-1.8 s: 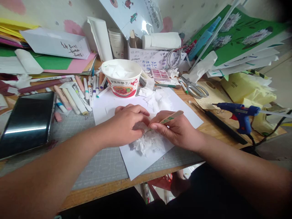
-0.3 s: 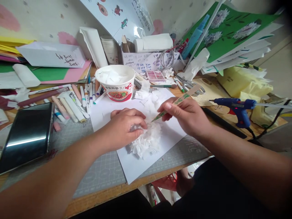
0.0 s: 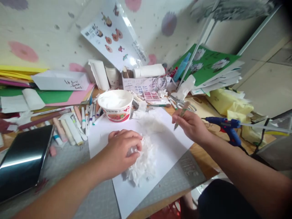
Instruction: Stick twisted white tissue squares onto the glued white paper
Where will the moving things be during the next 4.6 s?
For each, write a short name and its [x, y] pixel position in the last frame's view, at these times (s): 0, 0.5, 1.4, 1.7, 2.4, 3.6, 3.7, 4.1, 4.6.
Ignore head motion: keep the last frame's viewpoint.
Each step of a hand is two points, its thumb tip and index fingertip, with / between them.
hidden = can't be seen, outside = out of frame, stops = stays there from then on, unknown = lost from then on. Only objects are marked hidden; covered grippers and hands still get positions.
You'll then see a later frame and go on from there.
wooden craft stick: [181, 116] [159, 123] [156, 122] [151, 120] [148, 137] [168, 129] [164, 128] [169, 124] [160, 134]
white tissue square: hidden hidden hidden hidden [148, 143] [157, 144] [158, 139] [160, 137] [158, 140]
right hand: [172, 114]/[173, 122] [162, 129]/[161, 129] [163, 126]/[153, 123] [161, 124]/[157, 126] [148, 150]/[148, 150] [160, 141]/[163, 142] [164, 139]/[166, 140] [166, 135]/[166, 137] [168, 141]/[158, 139]

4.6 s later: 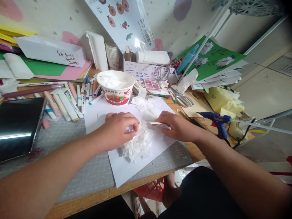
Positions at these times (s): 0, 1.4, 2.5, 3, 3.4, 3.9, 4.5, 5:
wooden craft stick: [156, 123] [171, 140] [147, 119] [155, 115] [161, 121] [153, 125] [163, 115] [164, 127]
white tissue square: [154, 128] [142, 131] [137, 132] hidden hidden hidden hidden hidden
left hand: [134, 132]/[135, 133] [135, 133]/[136, 133] [135, 139]/[136, 128] [136, 132]/[136, 132] stops
right hand: [163, 129]/[154, 128] [149, 144]/[146, 141] [138, 125]/[140, 130] [143, 117]/[147, 128] [149, 126]/[149, 134] [142, 129]/[142, 134] [150, 118]/[150, 127] [149, 132]/[147, 134]

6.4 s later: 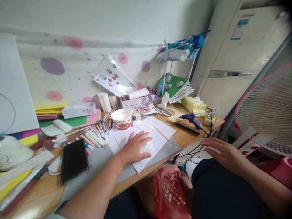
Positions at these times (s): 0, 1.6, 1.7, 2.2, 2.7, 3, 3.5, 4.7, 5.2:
blue hot glue gun: [189, 119] hidden [182, 123] [164, 139] [164, 144] [164, 144] [165, 142] [165, 142] [167, 143]
left hand: [151, 155]/[152, 139] [143, 169]/[149, 149] [144, 168]/[148, 145] [144, 165]/[147, 149] [144, 167]/[147, 152] [143, 167]/[147, 151] [146, 166]/[147, 151] [144, 166]/[147, 151] [142, 164]/[147, 152]

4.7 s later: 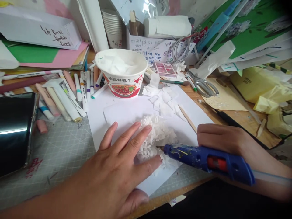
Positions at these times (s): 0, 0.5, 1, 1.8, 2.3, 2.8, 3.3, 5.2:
blue hot glue gun: [209, 160] [207, 156] [206, 153] [206, 156] [207, 159] [207, 158] [204, 160] [216, 161]
left hand: [148, 192]/[161, 162] [145, 186]/[159, 161] [148, 198]/[160, 162] [150, 191]/[162, 160] [153, 193]/[161, 161] [151, 198]/[162, 161] stops

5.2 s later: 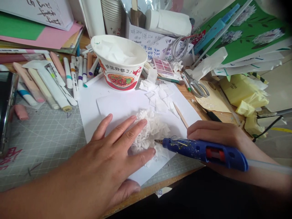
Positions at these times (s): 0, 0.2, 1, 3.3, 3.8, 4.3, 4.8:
wooden craft stick: [181, 116] [181, 116] [181, 116] [181, 116] [181, 116] [187, 111] [200, 115]
blue hot glue gun: [205, 153] [204, 151] hidden hidden [236, 112] stops
left hand: [143, 187]/[155, 153] [142, 188]/[155, 153] [143, 187]/[154, 153] [127, 131]/[130, 122] [132, 121]/[132, 115] [175, 112]/[174, 105] [180, 108]/[175, 105]

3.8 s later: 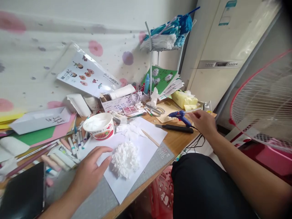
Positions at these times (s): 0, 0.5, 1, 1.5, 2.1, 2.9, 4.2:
wooden craft stick: [150, 138] [146, 133] [148, 133] [152, 134] [133, 134] [146, 128] [139, 148]
white tissue square: hidden hidden hidden [119, 140] [124, 152] [122, 155] [126, 153]
left hand: [110, 155]/[111, 152] [142, 136]/[142, 132] [144, 133]/[142, 132] [118, 140]/[116, 145] [120, 151]/[118, 156] [119, 154]/[118, 158] [124, 160]/[124, 164]
right hand: [185, 115]/[187, 118] [150, 138]/[148, 134] [154, 137]/[149, 134] [154, 135]/[148, 135] [123, 146]/[126, 143] [143, 133]/[140, 132] [129, 154]/[130, 158]

